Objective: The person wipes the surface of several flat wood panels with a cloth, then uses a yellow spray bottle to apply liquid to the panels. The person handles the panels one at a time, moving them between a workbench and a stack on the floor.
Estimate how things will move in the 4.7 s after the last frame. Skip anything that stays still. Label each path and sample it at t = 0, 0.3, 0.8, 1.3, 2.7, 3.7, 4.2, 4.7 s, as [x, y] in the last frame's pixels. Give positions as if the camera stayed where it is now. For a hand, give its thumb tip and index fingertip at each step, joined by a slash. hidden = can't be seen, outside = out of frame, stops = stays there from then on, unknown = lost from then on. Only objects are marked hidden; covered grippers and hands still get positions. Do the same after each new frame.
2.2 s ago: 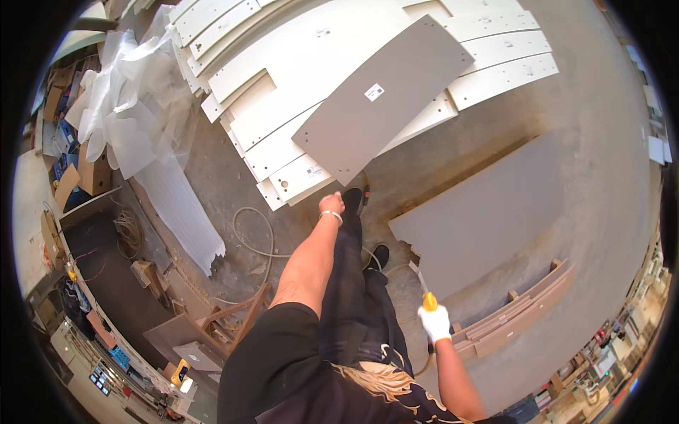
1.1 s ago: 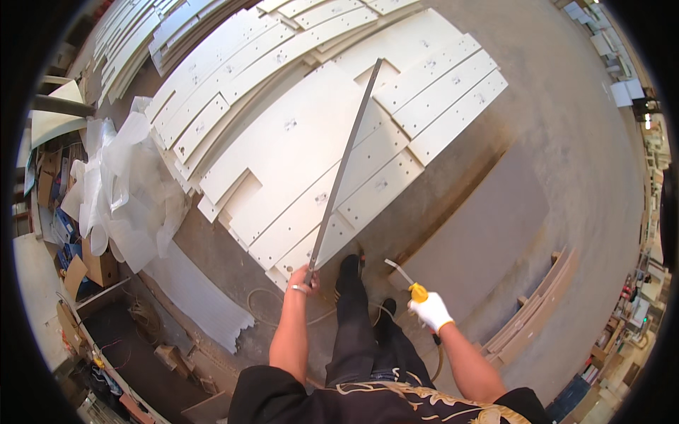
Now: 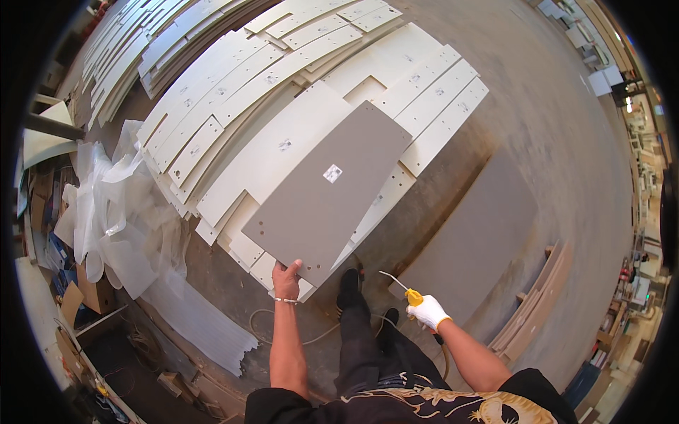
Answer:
gray wood panel with white label: [327, 191] [351, 183] [375, 193] [362, 187] [403, 197] [304, 123] [276, 283] [290, 240]
yellow air blow gun: [413, 297] [409, 301] [413, 305] [410, 315] [538, 295] [446, 336] [435, 330] [416, 318]
long yellowish air hose: [446, 363] [443, 366] [442, 368] hidden hidden [453, 389] hidden hidden
left hand: [300, 262]/[292, 251] [302, 264]/[296, 254] [304, 272]/[297, 261] [338, 210]/[336, 207] [395, 297]/[382, 289] [307, 192]/[297, 192] [275, 299]/[267, 294] [296, 271]/[282, 268]
right hand: [408, 310]/[411, 314] [404, 313]/[408, 317] [409, 317]/[411, 321] [405, 325]/[406, 329] [525, 311]/[520, 306] [437, 345]/[437, 346] [429, 340]/[428, 341] [410, 331]/[412, 330]

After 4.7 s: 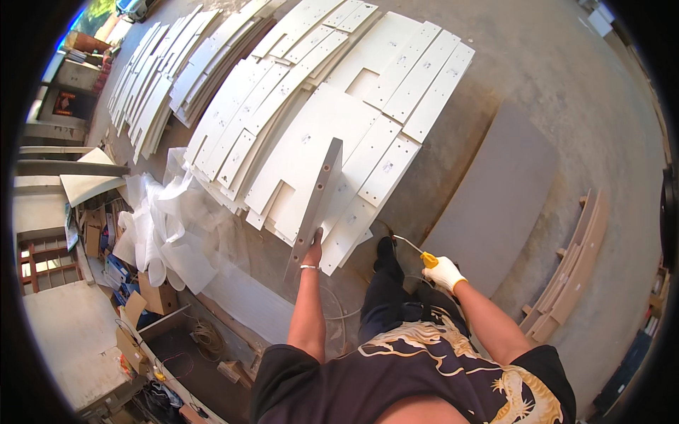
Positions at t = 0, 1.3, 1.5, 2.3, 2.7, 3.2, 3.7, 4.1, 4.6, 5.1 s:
gray wood panel with white label: [316, 207] [328, 187] [322, 221] [387, 346] [389, 408] outside outside outside stops
yellow air blow gun: [429, 260] [466, 224] [467, 251] [496, 273] [500, 334] [492, 362] [486, 364] [478, 338] [449, 296] [470, 310]
long yellowish air hose: hidden hidden hidden [521, 311] hidden hidden hidden hidden hidden [489, 326]
left hand: [321, 228]/[312, 229] [333, 220]/[325, 211] [328, 244]/[320, 238] [388, 330]/[385, 323] [409, 386]/[404, 381] [413, 421]/[406, 419] [398, 419]/[394, 414] [400, 422]/[397, 415] [414, 337]/[410, 332] [399, 329]/[400, 325]
right hand: [423, 271]/[427, 272] [472, 240]/[473, 241] [477, 261]/[478, 258] [496, 286]/[498, 290] [506, 338]/[506, 334] [508, 364]/[508, 357] [501, 367]/[502, 358] [495, 337]/[495, 329] [456, 309]/[461, 300] [474, 312]/[479, 312]

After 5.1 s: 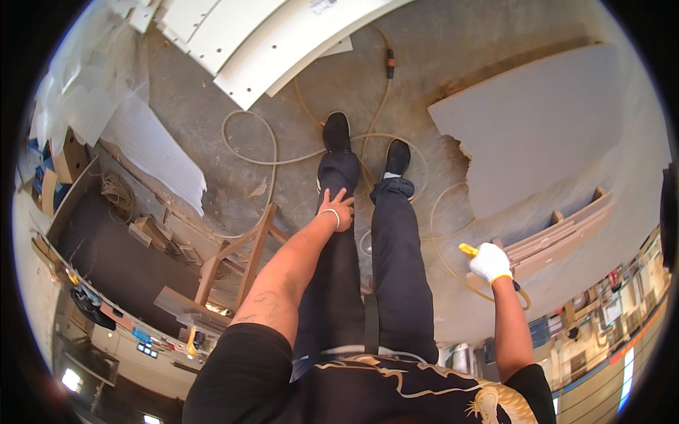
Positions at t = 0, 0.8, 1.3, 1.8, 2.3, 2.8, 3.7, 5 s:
yellow air blow gun: [468, 250] [383, 203] [398, 196] [417, 228] [426, 233] [415, 275] [538, 253] [403, 357]
small white panel with drilled holes: [337, 47] [337, 47] [337, 47] [328, 76] [303, 44] [306, 21] [306, 21] hidden
long yellowish air hose: [483, 295] [460, 226] [489, 206] [487, 227] [483, 249] [479, 270] [580, 292] [357, 404]
left hand: [349, 221]/[352, 211] [326, 176]/[325, 165] [308, 66]/[306, 70] [322, 92]/[327, 89] [317, 55]/[326, 50] [313, 76]/[316, 76] [343, 308]/[342, 302] [453, 275]/[451, 271]
right hand: [474, 260]/[477, 260] [396, 203]/[399, 207] [409, 207]/[413, 206] [421, 240]/[421, 242] [429, 246]/[431, 241] [424, 288]/[427, 282] [551, 275]/[549, 263] [402, 366]/[398, 358]

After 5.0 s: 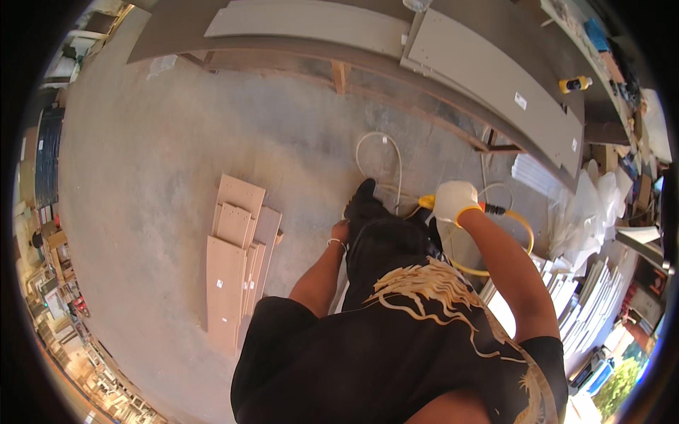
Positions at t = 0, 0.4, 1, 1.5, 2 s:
yellow air blow gun: [426, 201] [481, 228] [496, 197] [522, 177] [538, 165]
long yellowish air hose: [527, 231] [490, 294] [486, 265] hidden hidden
left hand: [351, 224]/[350, 220] [373, 181]/[376, 177] [405, 157]/[406, 158] [427, 120]/[424, 111] [403, 231]/[400, 230]
right hand: [442, 215]/[444, 210] [482, 246]/[488, 243] [489, 206]/[488, 210] [519, 191]/[515, 191] [538, 169]/[538, 167]

